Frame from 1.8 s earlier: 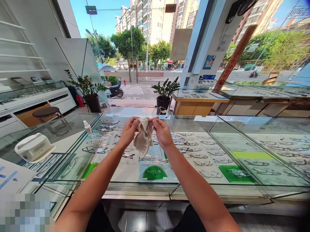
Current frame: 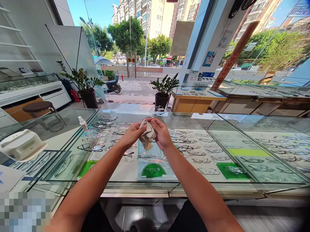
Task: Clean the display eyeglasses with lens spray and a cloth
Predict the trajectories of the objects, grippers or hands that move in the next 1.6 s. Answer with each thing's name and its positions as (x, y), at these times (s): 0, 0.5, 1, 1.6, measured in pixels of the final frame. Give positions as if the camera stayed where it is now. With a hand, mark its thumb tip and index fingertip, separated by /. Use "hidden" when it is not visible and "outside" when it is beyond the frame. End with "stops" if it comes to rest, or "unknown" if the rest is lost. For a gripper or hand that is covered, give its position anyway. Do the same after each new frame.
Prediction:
left hand: (150, 125)/(154, 122) (150, 127)/(154, 128) (151, 126)/(149, 127) (149, 123)/(148, 125)

